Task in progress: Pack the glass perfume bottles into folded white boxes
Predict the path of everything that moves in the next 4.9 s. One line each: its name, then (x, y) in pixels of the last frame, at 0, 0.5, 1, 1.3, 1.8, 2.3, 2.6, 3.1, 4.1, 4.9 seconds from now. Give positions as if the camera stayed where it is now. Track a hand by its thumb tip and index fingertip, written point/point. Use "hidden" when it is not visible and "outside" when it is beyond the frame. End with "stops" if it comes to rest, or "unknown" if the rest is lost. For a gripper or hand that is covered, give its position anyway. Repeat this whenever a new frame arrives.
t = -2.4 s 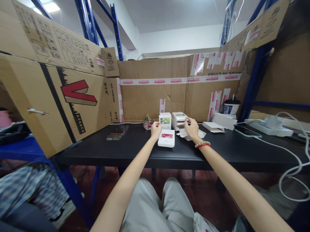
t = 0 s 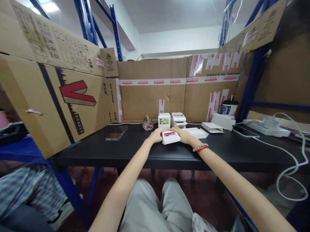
white perfume box with pink picture: (170, 137) (171, 128) (169, 127) (167, 126) (166, 126) (166, 126) (167, 123) stops
plain white folding cardboard liner: (197, 133) (197, 133) (197, 133) (197, 133) (197, 133) (194, 133) (193, 133) (193, 134) (178, 138) (177, 140)
left hand: (165, 137)/(169, 130) (164, 135)/(168, 133) (164, 125)/(164, 124) (164, 125)/(161, 121) (165, 127)/(166, 123) (167, 129)/(168, 125) (167, 132)/(169, 127) (167, 132)/(169, 128) (163, 125)/(157, 123) (171, 131)/(172, 134)
right hand: (173, 137)/(168, 130) (176, 133)/(172, 130) (172, 129)/(173, 122) (178, 126)/(177, 128) (177, 128)/(176, 127) (182, 127)/(184, 129) (184, 129)/(188, 129) (183, 128)/(192, 129) (183, 125)/(182, 130) (179, 128)/(179, 130)

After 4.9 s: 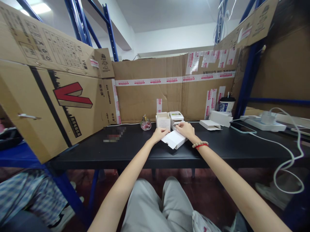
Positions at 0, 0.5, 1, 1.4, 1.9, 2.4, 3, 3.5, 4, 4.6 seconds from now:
left hand: (169, 130)/(170, 134) (173, 131)/(173, 134) (172, 133)/(175, 130) (169, 128)/(170, 125) (163, 125)/(167, 122) (162, 120)/(164, 117) (166, 121)/(167, 121) (167, 122)/(166, 123) (167, 122)/(167, 121) (167, 121)/(166, 120)
right hand: (177, 127)/(177, 129) (174, 127)/(173, 129) (174, 127)/(172, 126) (174, 126)/(171, 125) (175, 125)/(174, 125) (174, 122)/(174, 125) (175, 121)/(175, 123) (175, 120)/(175, 123) stops

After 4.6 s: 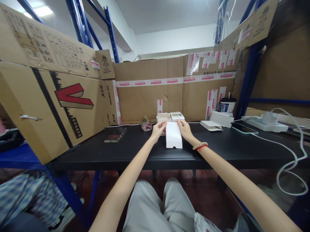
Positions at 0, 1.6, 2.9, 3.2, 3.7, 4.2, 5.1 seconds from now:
plain white folding cardboard liner: (173, 135) (175, 132) (173, 137) (173, 138) (176, 138) (171, 125) (173, 125)
left hand: (168, 122)/(167, 121) (170, 134)/(171, 121) (167, 131)/(171, 122) (168, 132)/(171, 121) (171, 135)/(173, 125) (172, 131)/(170, 128) (172, 134)/(172, 129)

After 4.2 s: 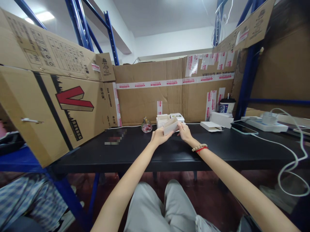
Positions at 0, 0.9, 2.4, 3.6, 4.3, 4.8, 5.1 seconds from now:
white perfume box with pink picture: (162, 121) (162, 121) (162, 121) (162, 121) (162, 121) (165, 126) (164, 126)
plain white folding cardboard liner: (170, 126) (173, 127) (172, 133) (172, 133) (173, 133) (177, 127) (178, 124)
left hand: (172, 132)/(170, 130) (172, 136)/(172, 131) (164, 125)/(166, 121) (166, 126)/(168, 123) (167, 128)/(169, 123) (161, 125)/(159, 119) (164, 127)/(158, 119)
right hand: (176, 123)/(173, 126) (167, 133)/(175, 114) (171, 129)/(170, 122) (170, 132)/(169, 123) (168, 136)/(169, 120) (173, 126)/(172, 121) (179, 120)/(172, 121)

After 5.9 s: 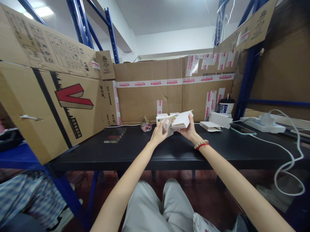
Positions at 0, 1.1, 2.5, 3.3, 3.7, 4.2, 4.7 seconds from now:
plain white folding cardboard liner: (182, 121) (184, 119) (182, 119) (181, 120) (176, 119) (172, 118) (170, 119)
left hand: (168, 130)/(166, 120) (170, 132)/(171, 126) (171, 133)/(172, 126) (173, 133)/(173, 127) (173, 132)/(173, 125) (169, 127)/(169, 118) (168, 126)/(168, 120)
right hand: (189, 113)/(179, 116) (188, 113)/(181, 115) (182, 116)/(182, 117) (178, 118)/(182, 116) (173, 124)/(177, 118) (171, 127)/(176, 115) (172, 126)/(172, 122)

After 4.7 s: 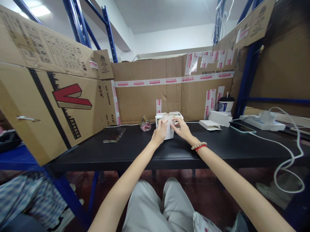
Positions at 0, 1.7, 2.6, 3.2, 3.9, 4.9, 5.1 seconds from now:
white perfume box with pink picture: (168, 128) (176, 129) (168, 127) stops
pink glass perfume bottle: (145, 126) (145, 126) (145, 126) (146, 127) (144, 127) (153, 130) (152, 131)
left hand: (167, 125)/(168, 119) (153, 128)/(152, 123) (145, 132)/(143, 124) (145, 131)/(148, 128) (146, 127)/(147, 130) (146, 124)/(147, 127) (134, 129)/(129, 126)
right hand: (171, 125)/(171, 121) (177, 117)/(172, 123) (168, 135)/(168, 128) (167, 135)/(166, 130) (166, 136)/(166, 130) (171, 127)/(173, 123) (171, 127)/(173, 124)

